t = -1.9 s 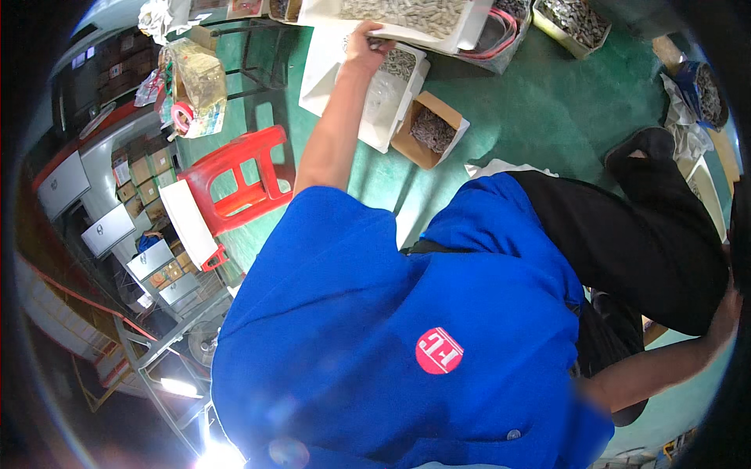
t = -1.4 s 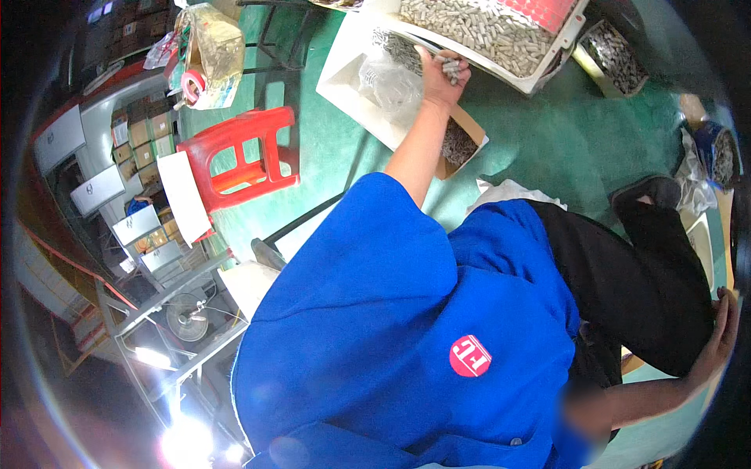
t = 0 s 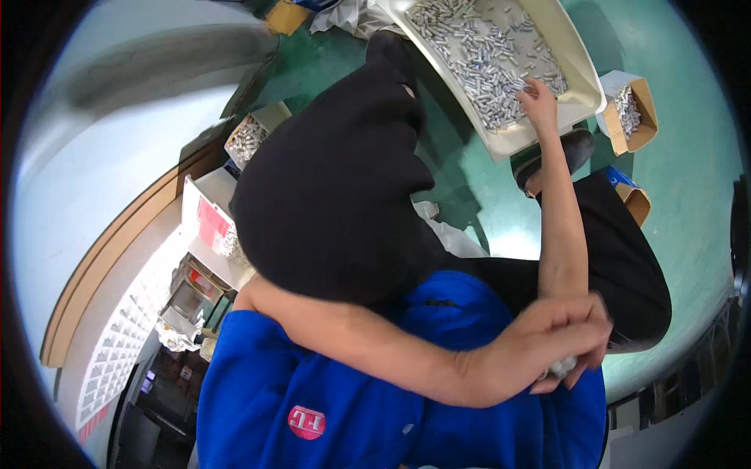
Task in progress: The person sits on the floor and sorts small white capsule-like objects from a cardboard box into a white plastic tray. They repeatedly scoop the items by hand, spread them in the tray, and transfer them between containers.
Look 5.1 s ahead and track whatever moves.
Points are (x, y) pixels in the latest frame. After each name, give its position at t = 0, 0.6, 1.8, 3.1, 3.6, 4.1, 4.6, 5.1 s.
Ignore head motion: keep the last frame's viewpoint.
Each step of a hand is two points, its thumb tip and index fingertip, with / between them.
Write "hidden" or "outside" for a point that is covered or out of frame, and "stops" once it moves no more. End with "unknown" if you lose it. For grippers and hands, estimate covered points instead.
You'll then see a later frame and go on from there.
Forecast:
small bunch of white capsules: (561, 367) (614, 365) (598, 391) (594, 395) (597, 386) hidden hidden hidden
left hand: (611, 330)/(600, 353) (666, 367)/(639, 391) (643, 399)/(610, 419) (645, 394)/(607, 414) (648, 388)/(611, 412) (645, 392)/(608, 415) (645, 393)/(607, 417) (644, 394)/(613, 414)
right hand: (516, 92)/(523, 80) (530, 49)/(531, 39) (517, 108)/(515, 105) (541, 75)/(543, 80) (537, 66)/(534, 72) (493, 95)/(495, 95) (486, 91)/(489, 95) (506, 78)/(507, 76)

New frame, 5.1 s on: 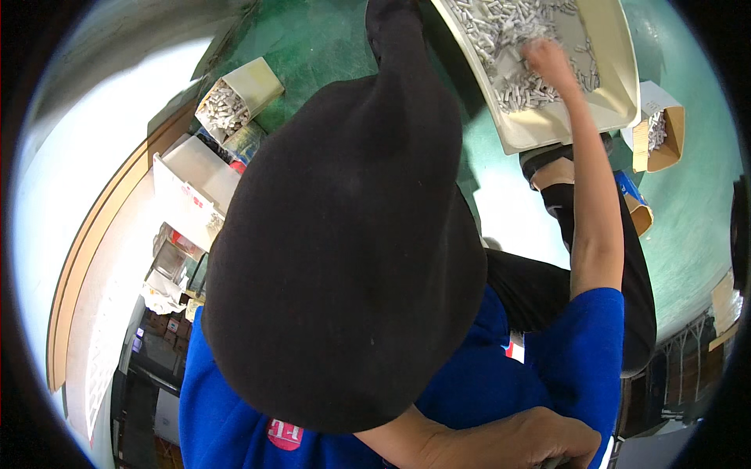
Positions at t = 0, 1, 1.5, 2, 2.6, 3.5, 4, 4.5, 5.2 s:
small bunch of white capsules: hidden hidden (541, 23) (543, 22) (545, 21) (526, 42) (515, 55) (519, 64) (528, 61)
right hand: (532, 59)/(532, 55) outside (532, 1)/outside (519, 0)/outside (537, 9)/(530, 17) outside (502, 40)/(500, 43) (504, 65)/(513, 64) (517, 56)/(520, 56)

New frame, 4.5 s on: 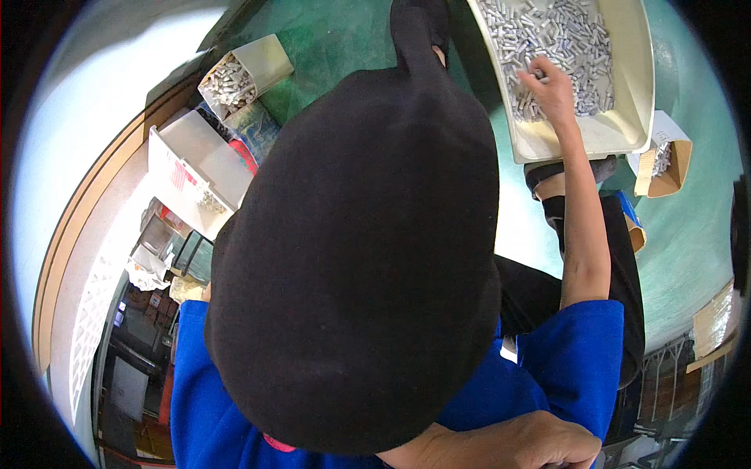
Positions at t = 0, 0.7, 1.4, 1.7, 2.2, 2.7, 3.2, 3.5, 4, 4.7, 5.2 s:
small bunch of white capsules: (539, 75) (548, 73) (573, 54) (589, 42) (371, 15) hidden hidden hidden hidden hidden hidden
right hand: (523, 74)/(532, 74) (538, 67)/(540, 68) (518, 80)/(531, 82) (582, 22)/(578, 19) (357, 22)/(371, 23) outside (568, 56)/(564, 40) (545, 17)/(546, 4) (493, 7)/outside outside outside

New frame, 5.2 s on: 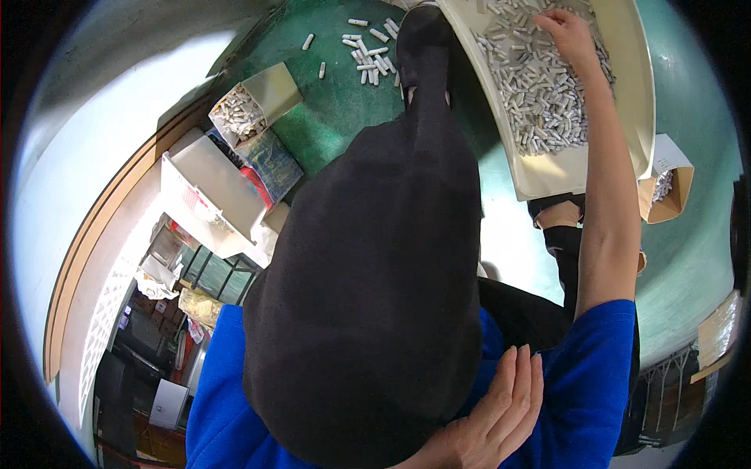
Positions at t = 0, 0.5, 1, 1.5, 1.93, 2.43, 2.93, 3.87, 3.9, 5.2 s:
left hand: (513, 422)/(540, 378) (525, 422)/(553, 373) (532, 422)/(562, 371) (550, 423)/(582, 375) (532, 421)/(567, 374) (522, 423)/(557, 382) (503, 417)/(537, 376) (501, 416)/(532, 375) (504, 416)/(535, 376) (497, 414)/(523, 371)
right hand: (541, 19)/(542, 19) (513, 34)/(518, 36) (477, 11)/(485, 9) (546, 3)/(550, 1) (586, 52)/(580, 51) (535, 86)/(529, 83) (595, 72)/(586, 61) (588, 84)/(596, 89) (594, 84)/(602, 88) (590, 95)/(581, 95)

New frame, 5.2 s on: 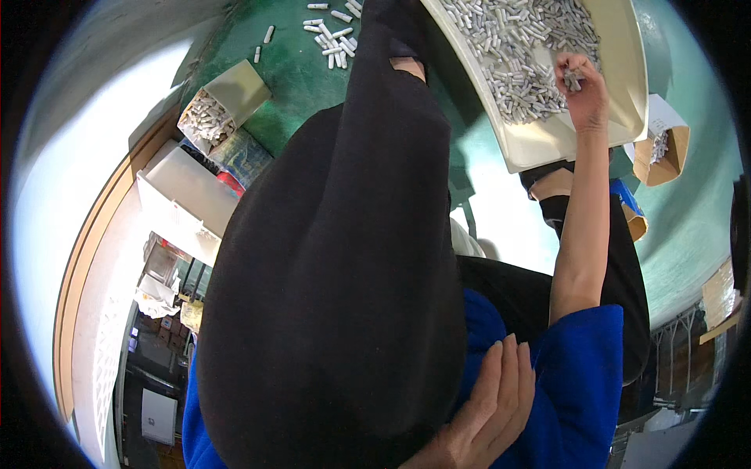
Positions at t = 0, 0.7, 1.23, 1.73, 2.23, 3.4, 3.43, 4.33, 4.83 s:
small bunch of white capsules: (571, 80) hidden hidden (375, 3) (341, 12) stops
left hand: (506, 414)/(532, 369) (502, 417)/(524, 370) (499, 420)/(526, 370) (499, 425)/(525, 373) (497, 417)/(518, 368) (510, 413)/(530, 368) (510, 412)/(530, 367) (475, 378)/(499, 347) (554, 432)/(621, 416)
right hand: (581, 61)/(571, 61) (530, 36)/(531, 38) (507, 24)/(518, 20) outside outside (598, 66)/(597, 48) (596, 68)/(595, 49) (656, 249)/(659, 238) (588, 214)/(601, 215)

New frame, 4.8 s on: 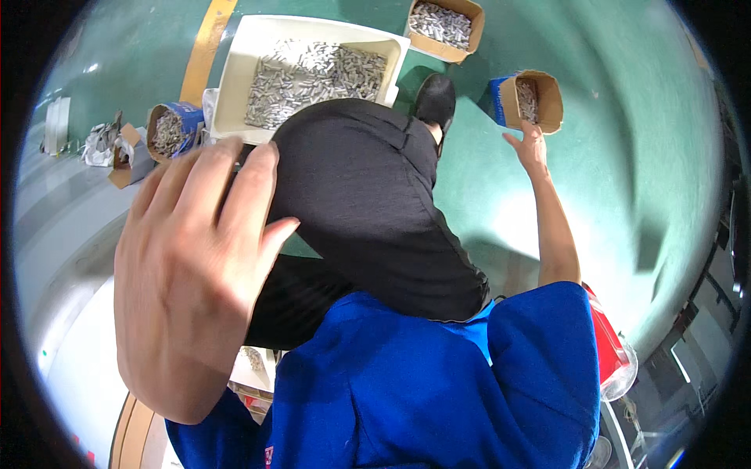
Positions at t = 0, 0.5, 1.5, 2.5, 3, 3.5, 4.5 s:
white and brown cardboard box: (444, 27) (444, 27) (353, 52) outside (399, 14) stops
left hand: (256, 231)/(261, 153) (381, 201)/(396, 134) (429, 288)/(456, 245) (398, 311)/(410, 263) (380, 323)/(373, 264) (288, 287)/(294, 240) (297, 276)/(307, 233)
right hand: (507, 136)/(519, 124) (463, 69)/(468, 47) (355, 51)/(351, 44) outside (337, 36)/(326, 25) (372, 112)/(354, 110) (292, 49)/(276, 71)

